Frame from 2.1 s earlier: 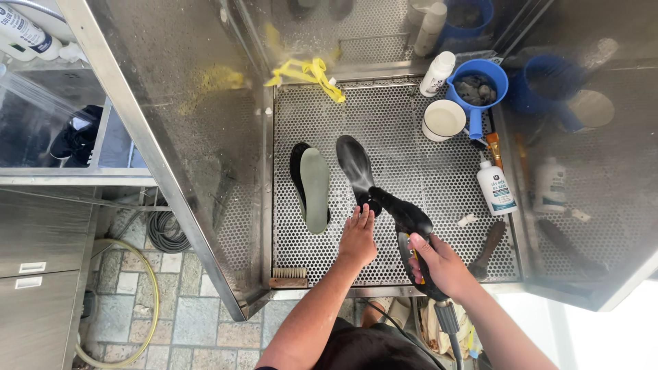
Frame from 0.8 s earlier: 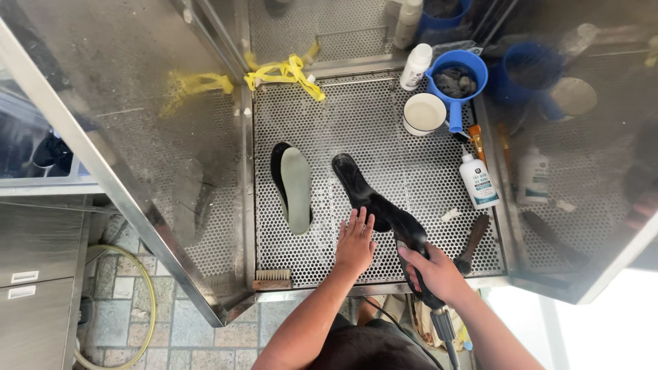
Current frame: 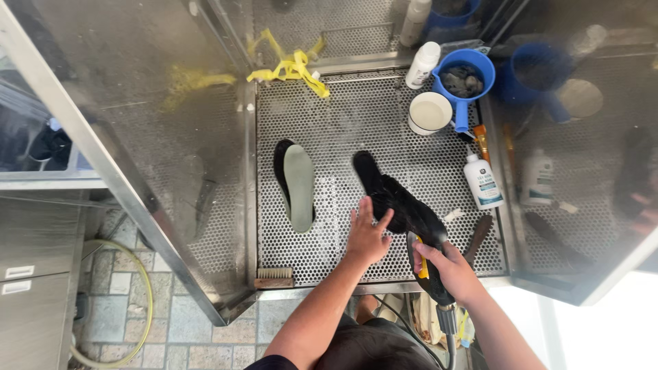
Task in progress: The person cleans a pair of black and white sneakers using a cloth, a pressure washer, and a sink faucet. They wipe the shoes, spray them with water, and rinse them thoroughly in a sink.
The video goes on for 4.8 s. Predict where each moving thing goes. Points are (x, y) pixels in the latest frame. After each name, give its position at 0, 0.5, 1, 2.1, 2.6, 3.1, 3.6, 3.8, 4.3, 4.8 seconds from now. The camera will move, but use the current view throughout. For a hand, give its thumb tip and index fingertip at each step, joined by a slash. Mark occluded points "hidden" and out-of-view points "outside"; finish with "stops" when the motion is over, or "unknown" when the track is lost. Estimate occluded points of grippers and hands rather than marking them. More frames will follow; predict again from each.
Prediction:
black pressure washer gun: (425, 226) (439, 243) (420, 238) (399, 221) (406, 206) (433, 235) (432, 236) (414, 230) (400, 217) (410, 203)
black insole: (373, 185) (404, 185) stops
gray-green insole: (299, 187) (305, 176) (356, 187) (356, 185) (358, 182) (347, 181) (363, 173) (361, 179) (356, 178) (369, 182)
left hand: (392, 236)/(392, 208) (320, 204)/(292, 180) (357, 212)/(348, 196) (371, 249)/(370, 220) (370, 248)/(370, 218) (362, 192)/(370, 187) (354, 193)/(344, 178) (371, 233)/(372, 212) (370, 240)/(374, 216) (379, 238)/(377, 215)
right hand: (419, 246)/(414, 251) (429, 260)/(428, 273) (412, 261)/(416, 277) (388, 230)/(396, 243) (394, 216)/(405, 237) (430, 264)/(419, 253) (425, 256)/(423, 263) (407, 248)/(411, 259) (389, 230)/(392, 242) (401, 225)/(399, 233)

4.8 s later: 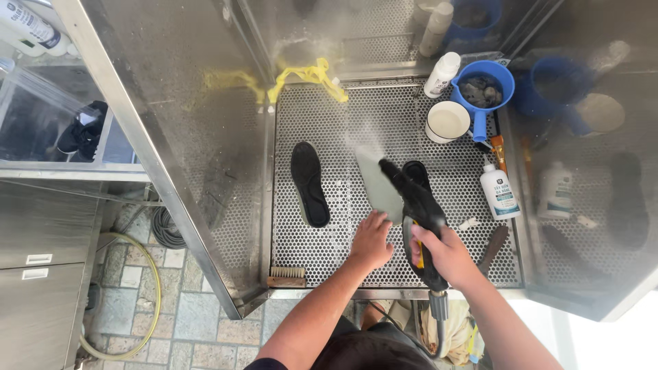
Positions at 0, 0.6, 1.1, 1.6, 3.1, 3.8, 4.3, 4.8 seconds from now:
black pressure washer gun: (423, 208) (498, 241) (453, 237) (432, 237) (388, 221) (444, 246) (416, 240) (389, 227)
gray-green insole: (378, 187) (411, 188) (394, 191) stops
black insole: (309, 184) (309, 184) (309, 184) (294, 175) (341, 186) (364, 172) (347, 187) (342, 185)
left hand: (388, 242)/(386, 220) (394, 185)/(387, 174) (341, 210)/(326, 202) (294, 197)/(289, 188) (375, 256)/(371, 225) (363, 177)/(357, 169) (378, 245)/(373, 217) (373, 249)/(372, 220)
right hand: (414, 229)/(411, 237) (488, 265)/(475, 261) (450, 263)/(442, 260) (429, 262)/(422, 262) (380, 234)/(392, 252) (430, 278)/(429, 266) (405, 262)/(416, 278) (381, 246)/(391, 257)

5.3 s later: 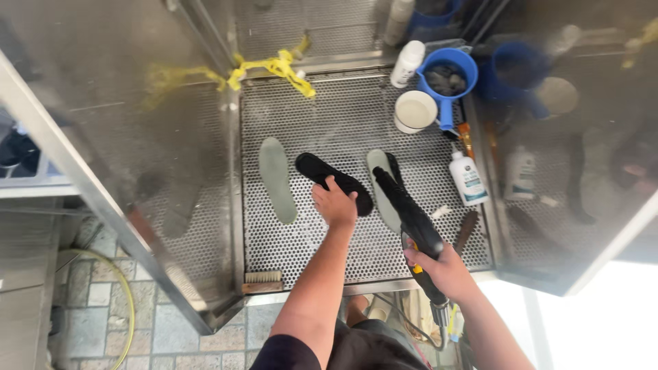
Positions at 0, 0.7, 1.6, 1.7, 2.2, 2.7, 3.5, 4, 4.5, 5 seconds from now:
black pressure washer gun: (419, 226) (463, 238) (388, 240) (379, 237) (368, 230) (383, 233) (396, 247) (353, 222) (360, 219) (448, 202)
black insole: (333, 183) (404, 197) stops
gray-green insole: (277, 180) (277, 180) (326, 185) (326, 186) (327, 188) (326, 178) (332, 184) (323, 180) stops
left hand: (355, 193)/(331, 178) (391, 207)/(381, 200) (366, 250)/(359, 227) (368, 250)/(358, 230) (366, 249)/(359, 232) (353, 220)/(359, 205) (327, 202)/(318, 184) (352, 242)/(347, 213) (352, 243)/(348, 212) (330, 183)/(320, 172)
right hand: (407, 252)/(408, 246) (444, 263)/(441, 254) (378, 257)/(395, 274) (370, 252)/(382, 266) (362, 249)/(374, 264) (377, 253)/(382, 257) (390, 267)/(399, 284) (353, 240)/(365, 256) (361, 239)/(371, 251) (442, 221)/(449, 216)

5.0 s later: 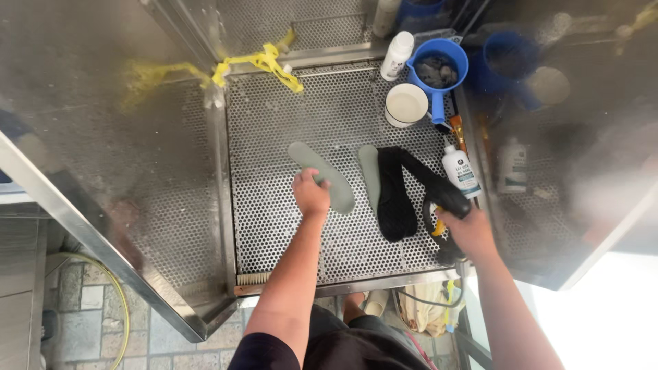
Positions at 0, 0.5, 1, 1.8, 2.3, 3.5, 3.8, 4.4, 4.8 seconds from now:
black pressure washer gun: (446, 195) (470, 187) (470, 187) hidden hidden hidden hidden hidden hidden
black insole: (394, 194) (394, 194) (388, 210) outside (24, 280) outside hidden hidden hidden
gray-green insole: (323, 178) (380, 198) (375, 214) (225, 300) (64, 255) outside outside outside outside
left hand: (326, 180)/(315, 170) (381, 204)/(369, 193) (377, 212)/(367, 213) outside/(199, 340) (72, 350)/(97, 332) outside outside outside outside
right hand: (441, 214)/(447, 209) (431, 221)/(437, 208) (381, 228)/(390, 221) (202, 295)/(206, 255) (63, 264)/(60, 235) (5, 166)/(19, 132) outside/(3, 136) outside (1, 131)/(7, 128)

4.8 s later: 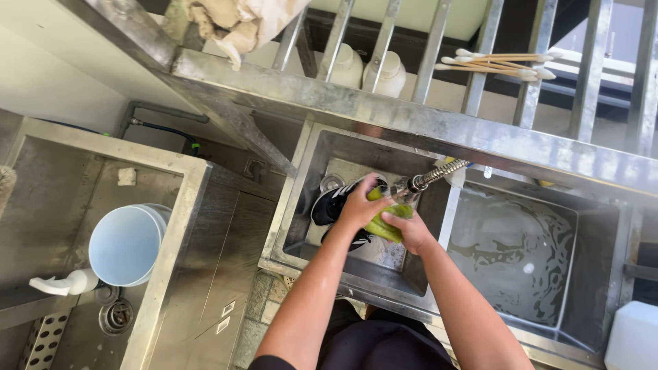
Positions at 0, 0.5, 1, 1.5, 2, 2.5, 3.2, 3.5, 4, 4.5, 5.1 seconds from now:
gray-green insole: (389, 216) (399, 206) (391, 207) (421, 219) (428, 251) (396, 263) (406, 266) (408, 269) (415, 254) (415, 262) (438, 276)
black and white sneaker: (350, 239) (350, 239) (350, 239) (362, 224) (378, 230) (381, 220) (407, 224) (417, 226) (395, 220) (390, 226) (409, 232)
left hand: (389, 196)/(374, 180) (398, 202)/(393, 186) (370, 180)/(401, 181) (370, 235)/(373, 221) (368, 228)/(370, 215) (379, 203)/(374, 193) (387, 220)/(383, 197) (395, 254)/(387, 209) (370, 257)/(369, 204) (359, 263)/(361, 211) (355, 217)/(369, 215)
right hand: (388, 216)/(387, 209) (408, 189)/(394, 190) (384, 195)/(388, 190) (416, 201)/(423, 196) (425, 233)/(424, 236) (394, 231)/(385, 222) (410, 238)/(410, 222) (416, 241)/(411, 227) (434, 230)/(424, 212) (425, 235)/(422, 215) (456, 245)/(442, 237)

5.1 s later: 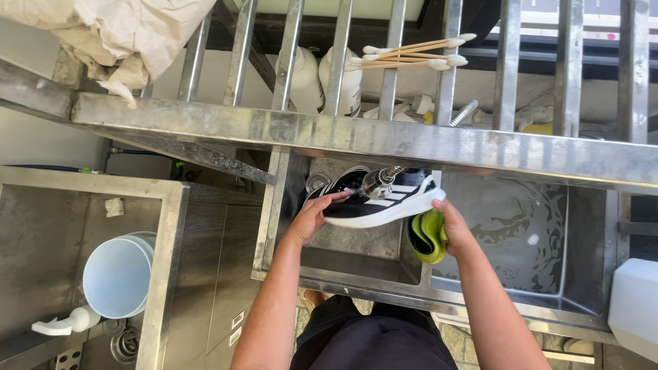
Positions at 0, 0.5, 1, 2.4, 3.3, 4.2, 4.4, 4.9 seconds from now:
gray-green insole: (428, 235) (453, 237) (451, 247) (444, 249) (485, 255) (450, 265) (450, 265) (416, 268)
black and white sneaker: (382, 200) (417, 199) (414, 201) (404, 205) (448, 221) (417, 234) (416, 233) (391, 229)
left hand: (329, 200)/(345, 195) (351, 196)/(363, 179) (354, 192)/(356, 183) (345, 194)/(349, 193) (403, 238)/(400, 231) (413, 233)/(407, 230) (412, 240)/(406, 231) (383, 217)/(385, 214)
right hand: (436, 201)/(423, 198) (469, 208)/(455, 199) (459, 221)/(456, 201) (448, 219)/(442, 205) (487, 207)/(497, 205) (470, 227)/(454, 203) (470, 225)/(451, 205) (416, 226)/(403, 223)

